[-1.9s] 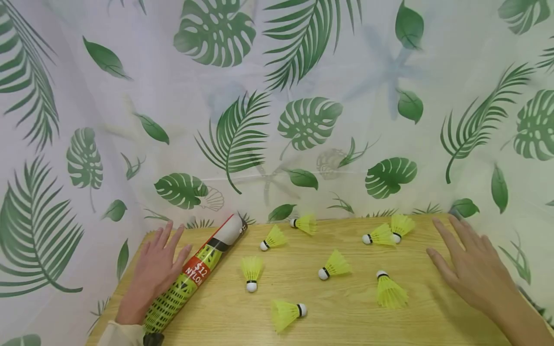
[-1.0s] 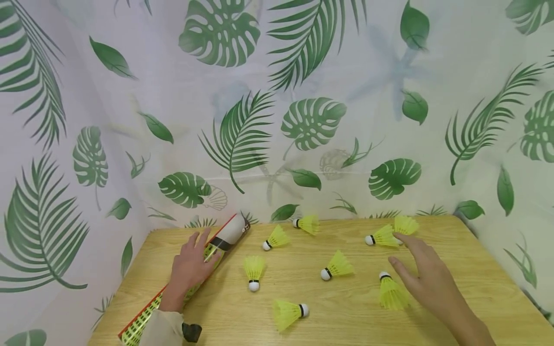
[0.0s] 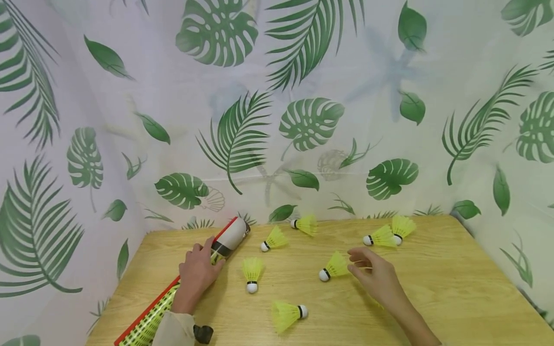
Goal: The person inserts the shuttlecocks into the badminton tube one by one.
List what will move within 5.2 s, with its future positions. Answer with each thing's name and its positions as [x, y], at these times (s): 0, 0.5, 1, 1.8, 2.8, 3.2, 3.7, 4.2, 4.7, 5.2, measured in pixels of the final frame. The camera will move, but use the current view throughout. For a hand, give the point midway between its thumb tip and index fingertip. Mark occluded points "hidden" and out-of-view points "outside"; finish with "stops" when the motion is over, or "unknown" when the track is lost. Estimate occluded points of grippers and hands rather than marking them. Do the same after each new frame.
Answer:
red and yellow badminton tube: [187, 283] [188, 280] [192, 274] [210, 251] [237, 244] [243, 245] stops
yellow shuttlecock: [334, 267] [334, 267] [339, 267] [364, 256] [380, 232] [370, 207] [342, 194] [310, 203] [303, 208] [300, 208]
left hand: [233, 241] [233, 239] [236, 237] [244, 224] [265, 229] [269, 231] stops
right hand: [351, 252] [346, 254] [348, 255] [375, 246] [398, 229] [392, 213] [363, 199] [329, 205] [317, 217] [312, 221]

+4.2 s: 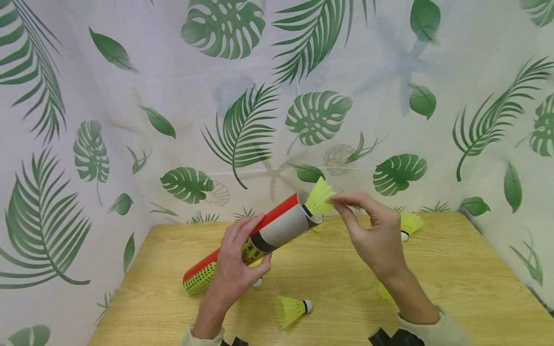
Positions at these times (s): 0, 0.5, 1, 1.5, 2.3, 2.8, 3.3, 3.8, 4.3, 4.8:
red and yellow badminton tube: [251, 243] [251, 244] [250, 243] [248, 244] [239, 242] [218, 244] [217, 242] [229, 238] [241, 236] [240, 238]
yellow shuttlecock: [319, 199] [311, 205] [307, 204] [306, 205] [296, 205] [269, 202] [268, 199] [279, 194] [292, 194] [293, 196]
yellow shuttlecock: [293, 309] [293, 309] [293, 309] [293, 309] [293, 309] [287, 311] [294, 300] [312, 284] [343, 271] [354, 245]
left hand: [277, 231] [278, 231] [277, 231] [275, 231] [265, 229] [245, 229] [244, 227] [255, 223] [266, 222] [267, 224]
right hand: [337, 201] [324, 213] [319, 217] [322, 214] [319, 261] [295, 297] [303, 294] [327, 278] [353, 253] [370, 238]

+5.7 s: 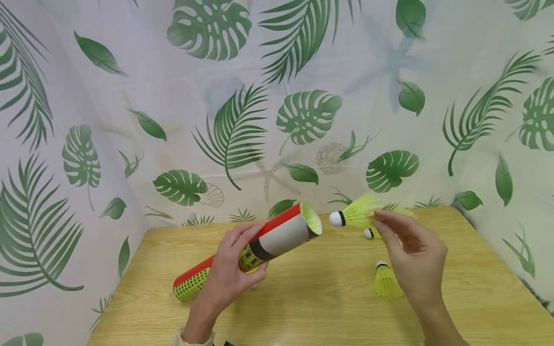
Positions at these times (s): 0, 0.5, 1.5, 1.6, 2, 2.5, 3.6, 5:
red and yellow badminton tube: [248, 252] [252, 252] [253, 250] [252, 250] [249, 251] [238, 248] [200, 247] [217, 241]
yellow shuttlecock: [355, 213] [335, 215] [322, 215] [322, 215] [317, 215] [303, 212] [251, 199] [271, 197]
yellow shuttlecock: [250, 270] [250, 270] [250, 270] [250, 270] [250, 270] [250, 270] [250, 270] [301, 255]
left hand: [276, 239] [281, 239] [285, 238] [284, 238] [282, 238] [268, 234] [229, 230] [245, 226]
right hand: [379, 218] [357, 220] [333, 227] [332, 228] [329, 228] [333, 228] [271, 249] [317, 244]

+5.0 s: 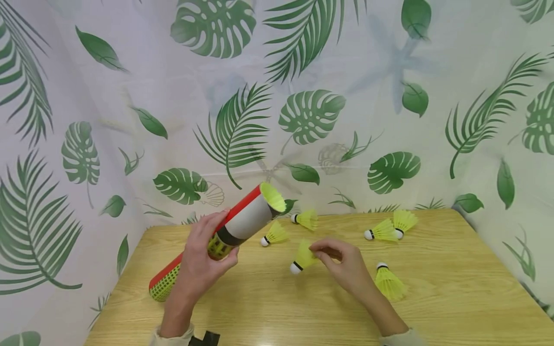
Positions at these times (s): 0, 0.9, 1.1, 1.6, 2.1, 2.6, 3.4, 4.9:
red and yellow badminton tube: [217, 241] [236, 245] [237, 245] stops
yellow shuttlecock: [273, 197] [297, 206] [297, 206] [301, 208] hidden hidden hidden hidden
yellow shuttlecock: [304, 257] [346, 228] [352, 223] [353, 207] [334, 204] [312, 210] [308, 213] [298, 210]
left hand: [246, 226] [266, 230] [267, 231] [269, 231] [274, 234] [274, 234] [275, 236] [268, 232]
right hand: [318, 245] [366, 226] [371, 223] [373, 210] [355, 208] [327, 217] [319, 224] [384, 267]

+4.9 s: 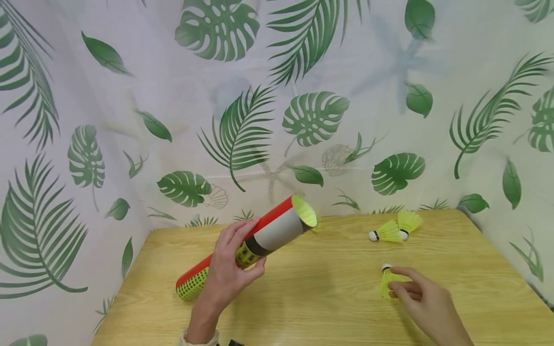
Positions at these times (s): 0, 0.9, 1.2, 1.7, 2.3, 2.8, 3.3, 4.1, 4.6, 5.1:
yellow shuttlecock: [391, 281] [386, 269] [382, 257] [374, 236] [353, 202] [325, 205] [312, 212] [303, 209] stops
right hand: [389, 269] [391, 261] [392, 250] [387, 233] [374, 206] [348, 206] [327, 216] [315, 220] [335, 210] [309, 221]

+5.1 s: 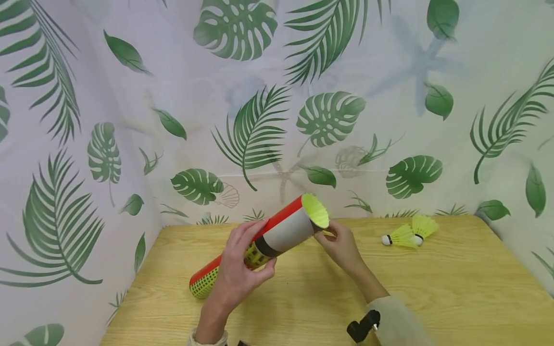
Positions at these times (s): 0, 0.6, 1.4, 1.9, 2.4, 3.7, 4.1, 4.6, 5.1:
yellow shuttlecock: hidden hidden hidden [346, 220] [362, 212] [337, 219] [334, 221] [331, 219] [318, 215]
right hand: [320, 223] [308, 225] [328, 223] [360, 216] [384, 214] [354, 229] [345, 235] [340, 235] [364, 214]

